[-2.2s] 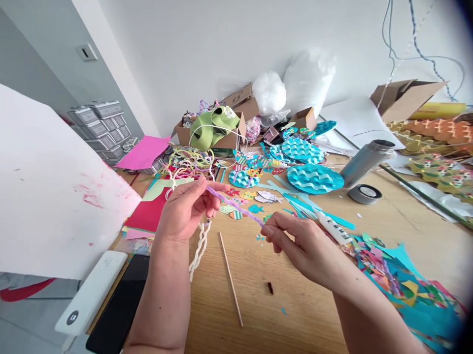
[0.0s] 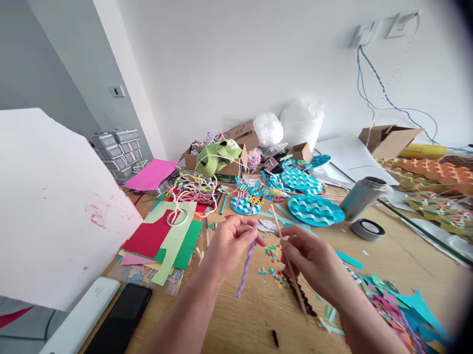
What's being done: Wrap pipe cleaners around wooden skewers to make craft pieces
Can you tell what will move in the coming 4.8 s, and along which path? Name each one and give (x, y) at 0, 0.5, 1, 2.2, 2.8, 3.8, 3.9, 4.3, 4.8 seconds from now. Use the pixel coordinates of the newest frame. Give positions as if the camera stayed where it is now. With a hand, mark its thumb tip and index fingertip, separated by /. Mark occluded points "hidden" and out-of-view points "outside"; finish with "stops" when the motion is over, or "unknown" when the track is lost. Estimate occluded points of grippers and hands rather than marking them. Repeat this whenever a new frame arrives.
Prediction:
purple pipe cleaner: (246, 264) (249, 277) (253, 287) (223, 320) stops
wooden skewer: (290, 263) (301, 253) (286, 256) (246, 274) (288, 252) (303, 265) (307, 278) (306, 319) (250, 292)
white pipe cleaner: hidden hidden hidden hidden (246, 218) (238, 249) (238, 255) (235, 280) (202, 287)
left hand: (258, 227)/(257, 225) (277, 242)/(272, 246) (266, 245)/(266, 250) (171, 199)/(167, 198) (240, 238)/(238, 246) (213, 251)/(212, 250) (206, 250)/(206, 250) (196, 247)/(197, 251) (175, 255)/(178, 260)
right hand: (278, 241)/(277, 242) (282, 233)/(281, 241) (266, 238)/(276, 256) (233, 274)/(238, 285) (269, 232)/(260, 231) (283, 241)/(283, 245) (282, 252)/(283, 254) (279, 307)/(280, 317) (248, 292)/(246, 292)

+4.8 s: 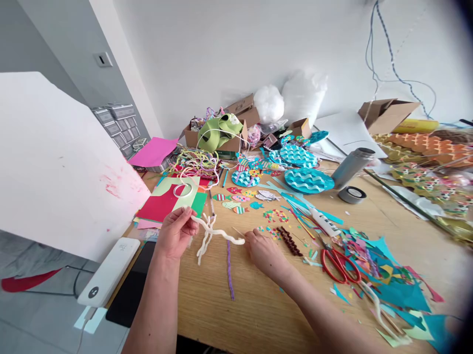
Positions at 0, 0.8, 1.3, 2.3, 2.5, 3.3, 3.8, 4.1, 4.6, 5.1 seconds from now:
purple pipe cleaner: (229, 269) (253, 233) (232, 243) (244, 273) (249, 272) (271, 247) (284, 265) (280, 261) (273, 256) (286, 262)
wooden skewer: (251, 243) (264, 261) stops
white pipe cleaner: (216, 232) (231, 260) (221, 233) (259, 269) (274, 250) (293, 248) (304, 265) (298, 261) (271, 270) (283, 275)
red-handled scissors: (333, 256) (333, 256) (333, 256) (333, 256) (333, 256) (342, 254) (340, 266) (332, 258) (315, 296) (323, 298)
left hand: (192, 210)/(194, 214) (209, 225)/(215, 223) (221, 228)/(225, 224) (267, 248)/(257, 245) (276, 250)/(264, 250) (294, 249)/(284, 243) (315, 268)/(297, 264) (306, 262)/(293, 262) (290, 252)/(286, 254) (307, 261)/(302, 263)
right hand: (250, 242)/(248, 243) (245, 225)/(246, 233) (233, 249)/(236, 258) (262, 246)/(263, 254) (285, 247)/(282, 249) (347, 262)/(343, 261) (318, 270)/(323, 267) (309, 254)/(313, 255) (294, 296)/(304, 301) (301, 287)/(313, 305)

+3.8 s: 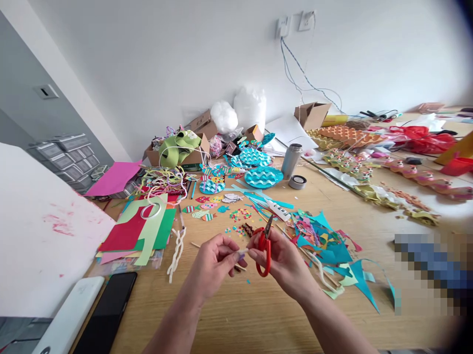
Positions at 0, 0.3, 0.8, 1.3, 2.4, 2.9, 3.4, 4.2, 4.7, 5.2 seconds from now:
purple pipe cleaner: (241, 258) (238, 254) (232, 251) (246, 253) (299, 261) (237, 257) (234, 244) (219, 244) (215, 246) (208, 242)
white pipe cleaner: (242, 252) (240, 250) (221, 264) (233, 266) (278, 271) (243, 274) (233, 251) (220, 245) (215, 250) (210, 252)
red-handled scissors: (265, 244) (259, 239) (256, 275) (263, 275) (320, 288) (300, 293) stops
left hand: (248, 251)/(240, 252) (243, 248)/(238, 252) (234, 243)/(233, 246) (249, 248)/(248, 251) (306, 258)/(302, 260) (252, 230)/(252, 227) (231, 226)/(227, 223) (217, 234)/(221, 230) (206, 223)/(205, 222) (195, 214)/(193, 215)
right hand: (249, 252)/(258, 249) (244, 241)/(252, 241) (242, 281)/(253, 283) (249, 272)/(263, 285) (306, 276)/(314, 296) (307, 300)/(308, 304) (230, 250)/(229, 256) (217, 246)/(223, 266) (213, 250)/(218, 268) (211, 258)/(215, 277)

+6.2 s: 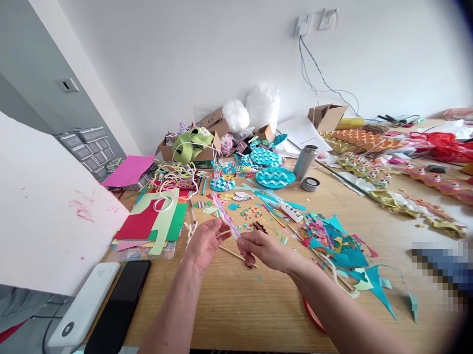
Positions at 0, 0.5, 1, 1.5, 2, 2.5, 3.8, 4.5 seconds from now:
purple pipe cleaner: (225, 215) (224, 214) (218, 211) (240, 214) (252, 214) (265, 212) (282, 217) (286, 216)
white pipe cleaner: (225, 220) (222, 217) (227, 222) (248, 223) (260, 224) (273, 222) (287, 226) (290, 225)
red-handled scissors: (309, 309) (309, 309) (312, 295) (324, 293) (316, 288) (333, 291) (338, 271) (344, 270)
left hand: (222, 220)/(227, 220) (238, 231)/(239, 237) (234, 224)/(232, 225) (258, 224)/(254, 225) (276, 227)/(269, 225) (289, 225)/(283, 227) (310, 233)/(305, 235) (315, 233)/(310, 236)
right hand: (235, 241)/(245, 258) (236, 239)/(238, 255) (303, 284)/(310, 293) (327, 299)/(329, 312) (321, 300)/(307, 300) (325, 291)/(316, 291) (325, 255)/(314, 262) (332, 253)/(321, 264)

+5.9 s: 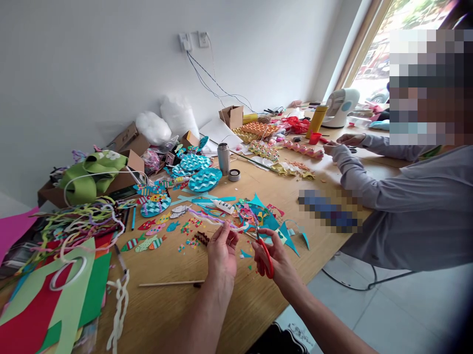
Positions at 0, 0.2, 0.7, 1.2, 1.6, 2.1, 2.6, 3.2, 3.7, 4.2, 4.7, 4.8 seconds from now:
purple pipe cleaner: (209, 218) (209, 219) (209, 219) (209, 221) (201, 221) (205, 220) (197, 220) (201, 223) (202, 223) (205, 222) stops
white pipe cleaner: (217, 224) (217, 225) (217, 225) (217, 227) (209, 227) (212, 226) (206, 226) (207, 229) (209, 229) (212, 228) (208, 226) (205, 225)
red-handled scissors: (263, 251) (262, 250) (262, 254) (258, 255) (262, 253) (267, 258) (246, 259) (242, 254) (243, 253) (246, 256) (254, 256) (259, 253)
left hand: (230, 223)/(228, 224) (230, 223)/(228, 224) (228, 224)/(227, 225) (225, 227)/(225, 226) (218, 226)/(218, 225) (220, 226)/(222, 223) (218, 223)/(217, 224) (224, 224)/(224, 226) (228, 225)/(229, 228) (231, 226)/(230, 227) (234, 227)/(232, 231) (229, 226)/(229, 230)
right hand: (254, 242)/(257, 233) (254, 242)/(259, 229) (253, 247)/(254, 233) (252, 256)/(253, 229) (268, 252)/(252, 242) (270, 257)/(246, 233) (234, 256)/(241, 251) (232, 243)/(234, 247) (237, 243)/(236, 243) (237, 243)/(242, 226) (252, 242)/(250, 233) (253, 241)/(252, 231)

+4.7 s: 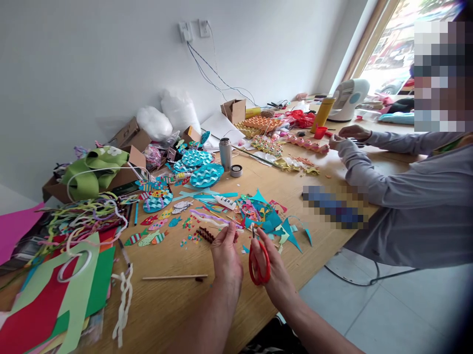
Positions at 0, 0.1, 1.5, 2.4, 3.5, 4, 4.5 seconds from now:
purple pipe cleaner: (211, 218) (209, 217) (145, 241) (152, 238) (139, 246) (145, 251) (126, 254)
white pipe cleaner: (209, 222) (207, 221) (141, 244) (148, 242) (136, 250) (141, 255) (122, 257)
red-handled scissors: (256, 252) (261, 250) (278, 252) (279, 247) (246, 270) (243, 271) hidden
left hand: (235, 223)/(234, 227) (231, 222)/(231, 226) (166, 244)/(165, 242) (172, 245)/(171, 244) (153, 258)/(155, 262) (158, 263)/(159, 270) (136, 263)/(142, 268)
right hand: (254, 238)/(252, 229) (255, 237)/(254, 227) (274, 242)/(267, 224) (271, 239)/(264, 219) (249, 265)/(237, 262) unknown

